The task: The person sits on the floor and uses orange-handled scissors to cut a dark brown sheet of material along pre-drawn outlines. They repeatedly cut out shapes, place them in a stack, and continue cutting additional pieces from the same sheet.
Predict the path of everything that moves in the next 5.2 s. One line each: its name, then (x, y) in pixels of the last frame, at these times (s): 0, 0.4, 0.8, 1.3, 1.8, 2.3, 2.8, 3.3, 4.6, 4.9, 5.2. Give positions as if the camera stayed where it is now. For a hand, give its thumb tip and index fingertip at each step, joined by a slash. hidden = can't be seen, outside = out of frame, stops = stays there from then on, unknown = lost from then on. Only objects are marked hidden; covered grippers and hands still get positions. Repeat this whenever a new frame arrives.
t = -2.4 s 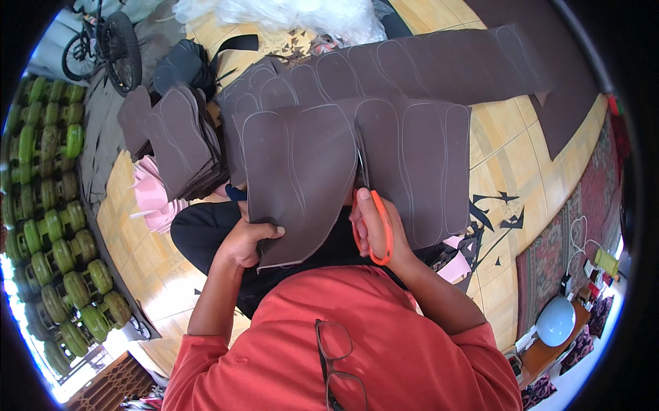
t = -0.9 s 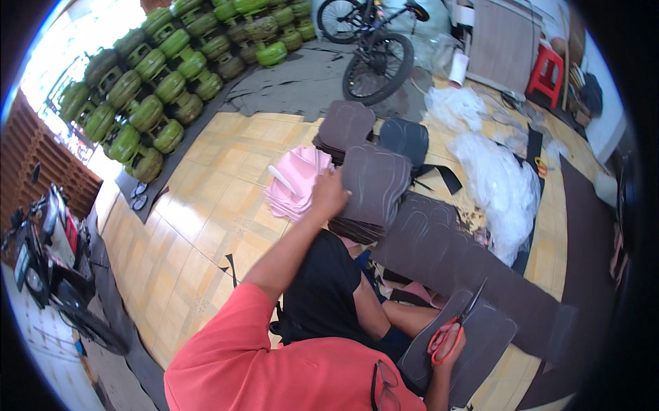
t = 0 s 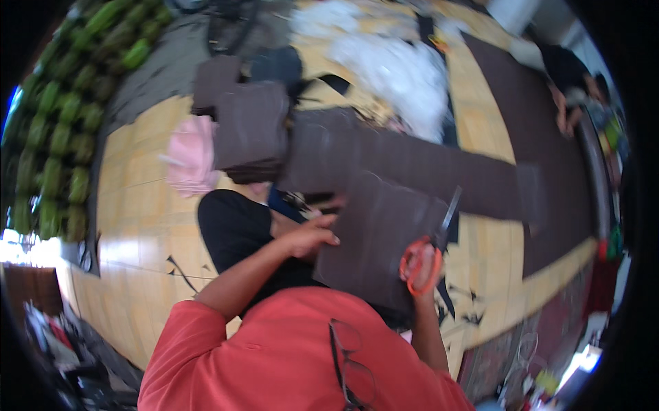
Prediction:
orange-handled scissors: (433, 245) (431, 247) (368, 250) (357, 231) (353, 229) (357, 246) (350, 265) (357, 224) (353, 179) (316, 127) (339, 142)
brown piece with sole outlines: (379, 238) (379, 215) (294, 104) (287, 116) (298, 129) (303, 153) (315, 173) (314, 186) (293, 190) (254, 138) (253, 125)
narrow brown piece with one outline: hidden hidden hidden hidden hidden (380, 151) (383, 164) (384, 173) (374, 159) (335, 149) (306, 142)
left hand: (337, 242)/(346, 226) (332, 224)/(332, 206) (261, 152)/(255, 134) (254, 159)/(252, 139) (260, 169)/(259, 152) (277, 189)/(278, 174) (298, 210)/(296, 190) (295, 220)/(295, 201) (269, 217)/(275, 195) (234, 157)/(240, 144) (230, 143)/(218, 133)
right hand: (431, 245)/(415, 249) (426, 249)/(410, 255) (358, 253)/(364, 251) (343, 237)/(352, 243) (340, 235)/(349, 245) (344, 234)/(345, 238) (343, 230)/(343, 219) (346, 218)/(346, 225) (349, 172)/(346, 198) (314, 122)/(313, 146) (322, 147)/(338, 152)

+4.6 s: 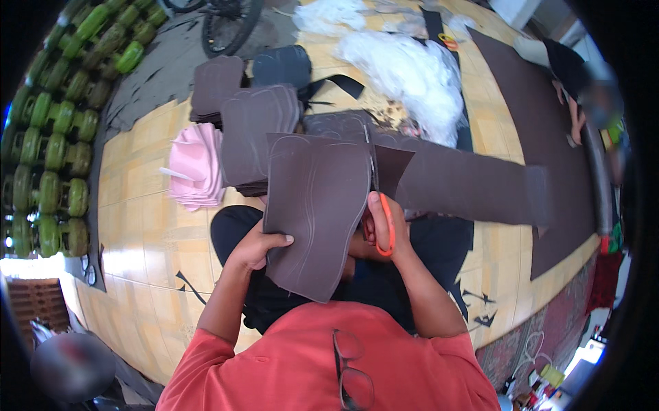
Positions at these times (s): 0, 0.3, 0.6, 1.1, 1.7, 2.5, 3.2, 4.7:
orange-handled scissors: (378, 197) (335, 141) (354, 152) (336, 163) (356, 83) (300, 147) (404, 197) (336, 228)
long dark brown sheet with outlines: (443, 180) (443, 180) (443, 180) (443, 180) (443, 180) (443, 180) (447, 179) (418, 174)
brown piece with sole outlines: (314, 211) (259, 149) (254, 132) (256, 132) (258, 134) (251, 130) stops
narrow brown piece with one outline: (391, 170) (351, 159) (319, 152) (320, 156) (299, 92) (273, 124) (305, 113) (305, 113)
left hand: (290, 241)/(293, 214) (246, 175)/(250, 159) (237, 156)/(223, 145) (246, 157)/(222, 150) (251, 156)/(225, 150) (313, 213)/(303, 203) (341, 192)/(340, 187) (305, 189)/(306, 179)
right hand: (375, 191)/(370, 217) (334, 136)/(331, 161) (338, 158)/(354, 162) (336, 172)/(350, 167) (330, 99)/(339, 94) (303, 150)/(309, 143) (399, 198)/(390, 206) (334, 227)/(324, 245)

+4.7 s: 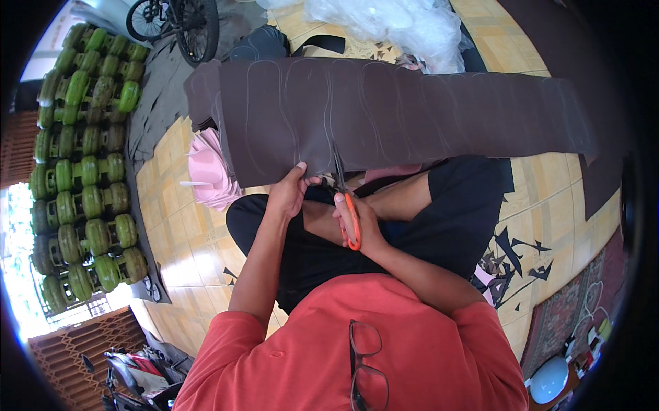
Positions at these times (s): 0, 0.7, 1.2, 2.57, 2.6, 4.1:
orange-handled scissors: (345, 195) (348, 187) (346, 183) (351, 150) (352, 151) (336, 204)
long dark brown sheet with outlines: (402, 113) (407, 114) (417, 115) (440, 122) stops
brown piece with sole outlines: hidden (289, 147) (289, 156) (277, 180) (275, 182) (200, 155)
left hand: (303, 163)/(303, 152) (314, 193)/(318, 186) (313, 202)/(317, 194) (295, 234)/(301, 225) (292, 236)/(297, 226) (214, 202)/(205, 180)
right hand: (340, 194)/(339, 215) (339, 185)/(338, 199) (341, 176)/(336, 198) (343, 139)/(349, 165) (346, 140)/(350, 167) (319, 219)/(330, 212)

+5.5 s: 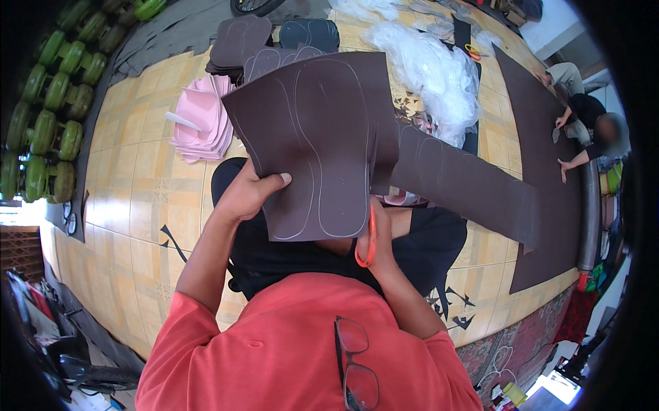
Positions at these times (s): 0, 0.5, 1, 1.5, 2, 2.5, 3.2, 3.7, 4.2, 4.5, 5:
orange-handled scissors: (369, 218) (370, 207) (371, 207) (375, 198) (391, 204) (389, 208) (394, 203) (360, 213) (348, 196) (346, 193) (350, 186)
long dark brown sheet with outlines: (453, 180) (453, 180) (453, 180) (453, 180) (453, 180) (453, 180) (461, 177) (456, 146) (436, 152) (431, 156) (425, 157)
brown piece with sole outlines: (312, 147) (314, 163) (305, 176) (305, 192) (274, 89) (304, 83) stops
left hand: (286, 179)/(290, 155) (284, 194)/(290, 166) (271, 205)/(282, 176) (264, 215)/(279, 189) (248, 106)/(249, 99) (278, 103)/(273, 95) (366, 164)/(368, 159) (330, 105)/(332, 95) (305, 121)/(310, 106) (299, 134)/(302, 119) (298, 152)/(298, 141)
right hand: (359, 211)/(354, 202) (358, 203)/(357, 212) (360, 207)/(362, 219) (371, 199)/(369, 217) (394, 207)/(381, 223) (388, 209)/(378, 223) (394, 205)/(379, 217) (363, 207)/(341, 222) (348, 190)/(330, 208) (346, 189)/(331, 209) (350, 183)/(334, 203)

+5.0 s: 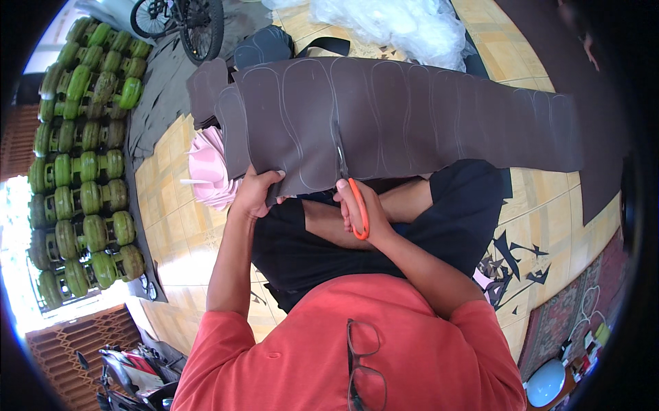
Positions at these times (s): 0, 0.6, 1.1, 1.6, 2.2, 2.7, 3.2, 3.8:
orange-handled scissors: (348, 182) (354, 188) (353, 184) (355, 175) (358, 167) (356, 154) (377, 150) (396, 166)
long dark brown sheet with outlines: (407, 118) (421, 118) (426, 120) (435, 122) (443, 118) stops
brown piece with sole outlines: hidden (300, 147) (298, 154) (297, 155) (287, 157) (268, 170) (219, 122) (238, 116)
left hand: (283, 172)/(282, 160) (291, 196)/(291, 182) (292, 205)/(292, 193) (287, 211)/(289, 203) (280, 216)/(287, 207) (277, 225)/(284, 211) (232, 154)/(230, 145) (260, 147)/(250, 142)
right hand: (343, 180)/(341, 204) (341, 183)/(335, 196) (344, 178)/(334, 199) (350, 168)/(339, 190) (352, 161)/(352, 188) (350, 146)/(354, 174) (379, 147)/(372, 172) (395, 166)/(388, 185)

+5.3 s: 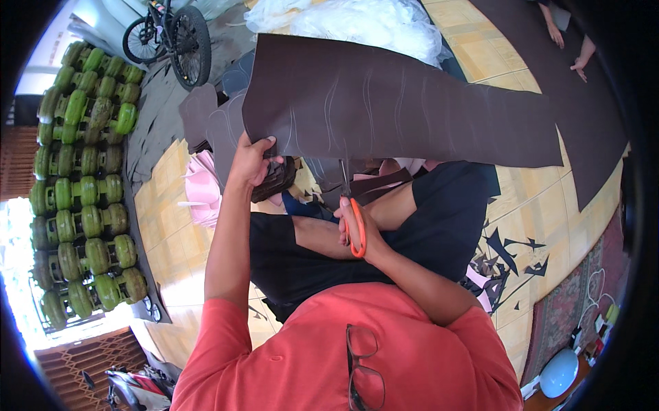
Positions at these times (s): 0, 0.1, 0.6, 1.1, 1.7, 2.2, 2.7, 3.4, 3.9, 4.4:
orange-handled scissors: (351, 203) (344, 198) (338, 198) (336, 199) (335, 205) (331, 200) (330, 195) (330, 179) (330, 165) (331, 161)
long dark brown sheet with outlines: (402, 108) (397, 110) (392, 117) (385, 125) (376, 132) (384, 135) (391, 135) (399, 127) (404, 129) (404, 129)
brown piece with sole outlines: hidden hidden hidden hidden (277, 153) (280, 169) (282, 182) (278, 186) (276, 191) (258, 182)
left hand: (274, 138)/(271, 124) (271, 145)/(268, 130) (267, 159)/(266, 145) (269, 176)/(271, 164) (276, 199)/(273, 186) (280, 220)/(280, 209) (281, 230)/(280, 219) (276, 236)/(276, 225) (270, 243)/(272, 229) (248, 228)/(248, 211)
right hand: (344, 199)/(338, 218) (337, 193)/(331, 212) (328, 197)/(328, 213) (331, 198)/(332, 221) (328, 203)/(331, 223) (324, 189)/(317, 212) (324, 185)/(312, 207) (325, 173)/(327, 198) (320, 161)/(332, 188) (331, 159)/(336, 186)

